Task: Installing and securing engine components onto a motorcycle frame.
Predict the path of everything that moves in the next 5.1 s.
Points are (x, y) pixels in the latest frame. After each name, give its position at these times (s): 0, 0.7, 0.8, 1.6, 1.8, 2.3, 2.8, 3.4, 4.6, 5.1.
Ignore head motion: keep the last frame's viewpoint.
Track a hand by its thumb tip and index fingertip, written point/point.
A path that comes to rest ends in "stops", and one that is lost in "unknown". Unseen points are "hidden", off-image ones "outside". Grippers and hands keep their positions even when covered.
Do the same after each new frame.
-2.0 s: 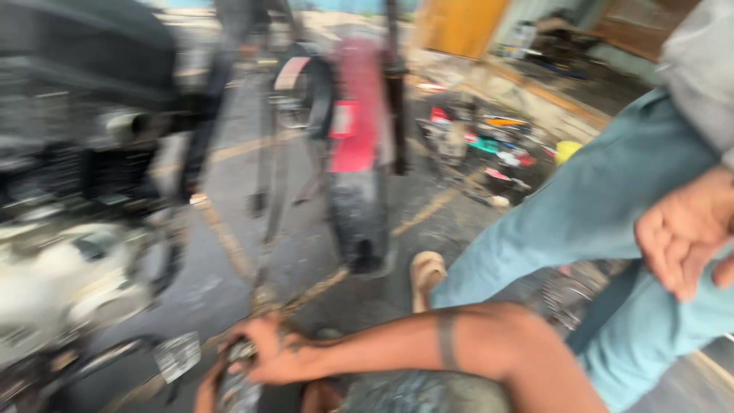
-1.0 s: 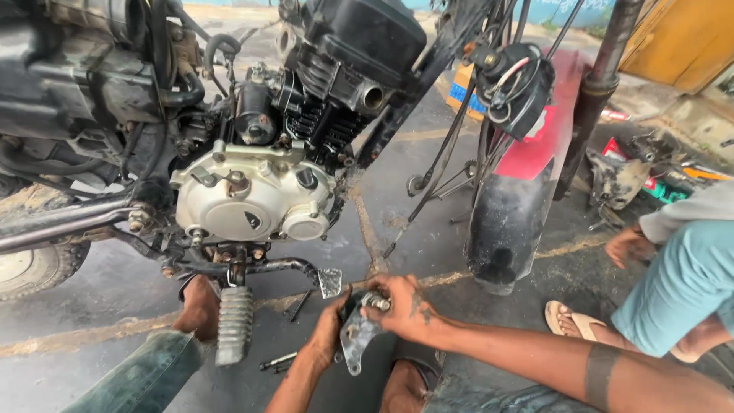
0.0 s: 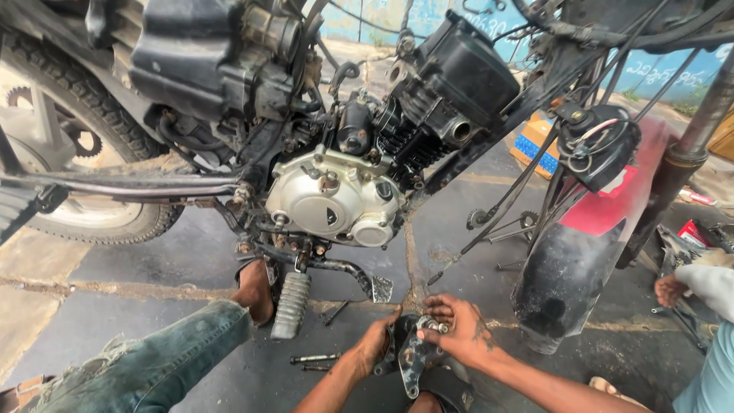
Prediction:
black metal mounting bracket: (398, 341) (444, 315) (438, 307) (383, 290) (374, 281) (384, 292) (447, 309) (416, 338) (384, 280) (360, 261)
grey metal mounting bracket: (417, 354) (479, 334) (482, 333) (415, 287) (405, 281) (410, 289) (471, 294) (436, 326) (411, 294) (380, 272)
long rusty bolt: (434, 326) (485, 303) (484, 302) (460, 285) (454, 282) (459, 270) (519, 251) (456, 286) (430, 318) (413, 291)
left hand: (398, 307)/(421, 326) (432, 292)/(456, 287) (433, 286)/(449, 273) (425, 320)/(391, 256) (410, 311)/(377, 251) (422, 312)/(370, 251) (445, 324)/(430, 262) (446, 368)/(445, 292) (431, 304)/(389, 259) (395, 275)/(350, 239)
right hand: (420, 337)/(425, 304) (484, 325)/(492, 264) (492, 325)/(507, 266) (471, 308)/(474, 281) (479, 291)/(468, 284) (482, 270)/(463, 274) (537, 237)/(515, 256) (462, 274)/(457, 303) (511, 271)/(498, 262) (426, 314)/(421, 310)

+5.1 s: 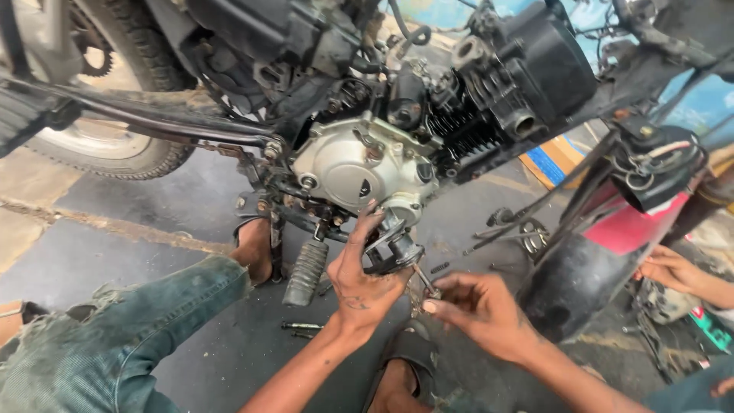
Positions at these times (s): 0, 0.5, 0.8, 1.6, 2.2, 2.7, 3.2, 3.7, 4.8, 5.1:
black metal mounting bracket: (383, 239) (369, 231) (367, 232) (378, 242) (389, 252) (388, 257) (385, 258) (377, 256) stops
grey metal mounting bracket: (403, 254) (393, 247) (392, 247) (402, 254) (398, 276) (409, 270) stops
long rusty bolt: (423, 279) (417, 272) (418, 273) (423, 279) (418, 280) (410, 290) (410, 289) (404, 286) stops
left hand: (414, 260)/(379, 213) (415, 254)/(361, 203) (416, 253)/(361, 205) (424, 262)/(378, 223) (417, 272)/(393, 226) (419, 266)/(394, 238) (422, 274)/(384, 240) (416, 270)/(372, 237) stops
right hand: (434, 304)/(427, 299) (433, 300)/(423, 281) (435, 297)/(427, 278) (419, 308)/(428, 275) (415, 316)/(424, 274) (410, 325)/(421, 282) (413, 326)/(414, 288) (422, 339)/(414, 294) (420, 338)/(417, 296) (415, 332)/(420, 290)

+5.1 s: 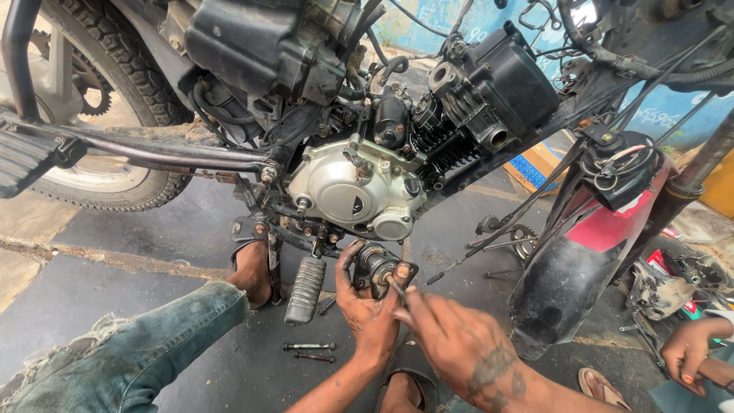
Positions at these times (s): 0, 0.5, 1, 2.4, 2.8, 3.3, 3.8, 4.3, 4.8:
black metal mounting bracket: (367, 262) (376, 261) (430, 311) (441, 309) (442, 308) (432, 302) (439, 287) (422, 300) (431, 305)
grey metal mounting bracket: (393, 274) (404, 285) (455, 300) (480, 305) (470, 303) (464, 298) (469, 286) (464, 295) (468, 301)
long rusty bolt: (395, 286) (393, 292) (408, 332) (411, 283) (402, 285) (398, 283) (406, 262) (415, 273) (419, 278)
left hand: (403, 272)/(364, 245) (407, 269)/(378, 242) (448, 318)/(448, 266) (418, 256)/(466, 256) (488, 358)/(469, 251) (475, 344)/(460, 257) (478, 321)/(450, 255) (419, 257)/(438, 260) (428, 264)/(451, 265)
right hand: (408, 331)/(410, 291) (462, 266)/(454, 260) (463, 274)/(430, 261) (490, 315)/(474, 263) (476, 300)/(462, 270) (481, 323)/(451, 270) (480, 303)/(454, 259) (469, 310)/(451, 262) (470, 298)/(452, 258)

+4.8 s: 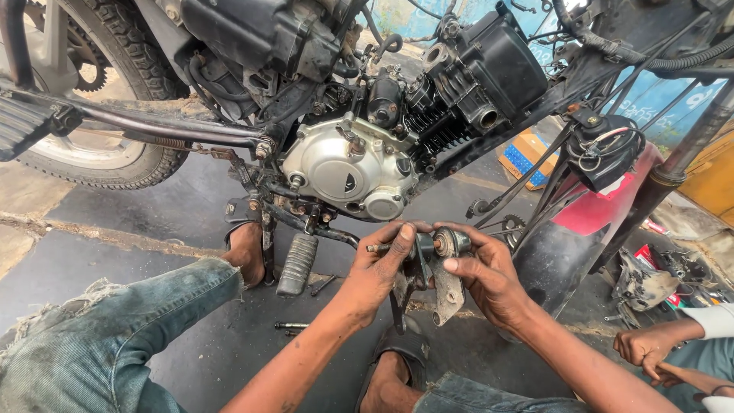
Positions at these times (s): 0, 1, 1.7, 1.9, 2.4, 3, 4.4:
black metal mounting bracket: (411, 270) (408, 262) (410, 259) (388, 272) (385, 276) (388, 275) (402, 266)
grey metal mounting bracket: (448, 270) (446, 234) (474, 220) (502, 212) (486, 220) (454, 236) (485, 220)
long rusty bolt: (401, 245) (404, 238) (439, 223) (454, 211) (442, 221) (448, 224) (457, 217)
left hand: (409, 229)/(433, 234) (387, 229)/(414, 222) (393, 247)/(416, 219) (383, 229)/(404, 230) (398, 233)/(413, 238) (407, 247)/(411, 243) (407, 246)/(397, 240)
right hand: (449, 266)/(436, 230) (437, 242)/(456, 230) (454, 230)/(480, 194) (486, 215)/(514, 184) (471, 224)/(496, 194) (443, 244)/(463, 209) (472, 225)/(495, 195)

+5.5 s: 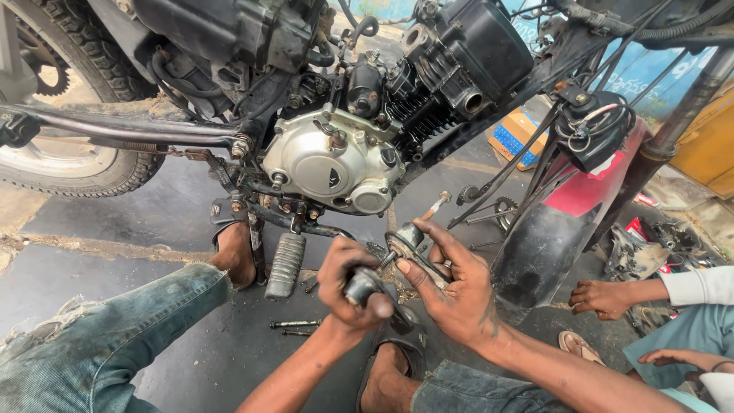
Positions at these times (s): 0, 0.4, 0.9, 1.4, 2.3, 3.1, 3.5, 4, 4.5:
black metal mounting bracket: (372, 294) (382, 282) (365, 272) (364, 272) (393, 290) (390, 288) (384, 282) (387, 274) (402, 293)
grey metal mounting bracket: (415, 252) (412, 259) (398, 279) (388, 283) (416, 296) (411, 292) (408, 292) (413, 291) (411, 304)
long rusty bolt: (422, 220) (420, 217) (411, 224) (422, 234) (370, 273) (360, 275) (420, 239) (537, 197) (436, 302)
left hand: (391, 312)/(369, 257) (410, 275)/(388, 227) (373, 235)/(381, 232) (360, 241)/(386, 236) (422, 256)/(412, 246) (417, 251)/(408, 243) (405, 244)/(401, 236) (404, 231)/(398, 231) (424, 284)/(403, 268)
right hand: (403, 268)/(417, 221) (400, 273)/(405, 230) (441, 206)/(426, 206) (447, 217)/(429, 228) (423, 244)/(407, 259) (419, 243)/(405, 254) (432, 220)/(423, 248) (583, 153)/(549, 188) (434, 253)/(434, 266)

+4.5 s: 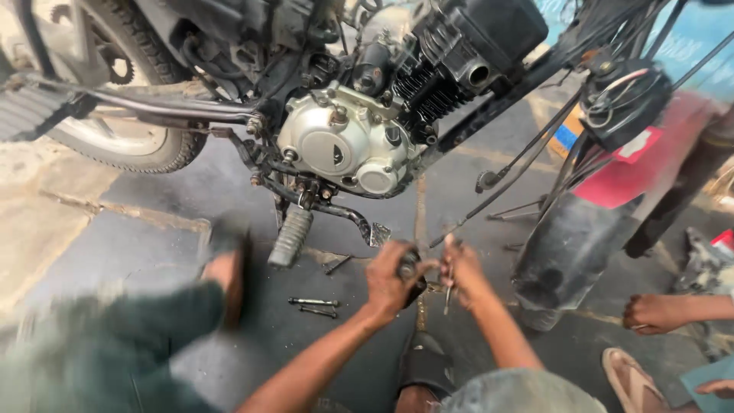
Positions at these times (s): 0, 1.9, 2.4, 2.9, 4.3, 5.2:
black metal mounting bracket: (407, 273) hidden outside outside outside outside
long rusty bolt: (448, 287) hidden outside outside outside outside
right hand: (449, 236)/(449, 250) (716, 54)/(692, 61) outside outside outside outside

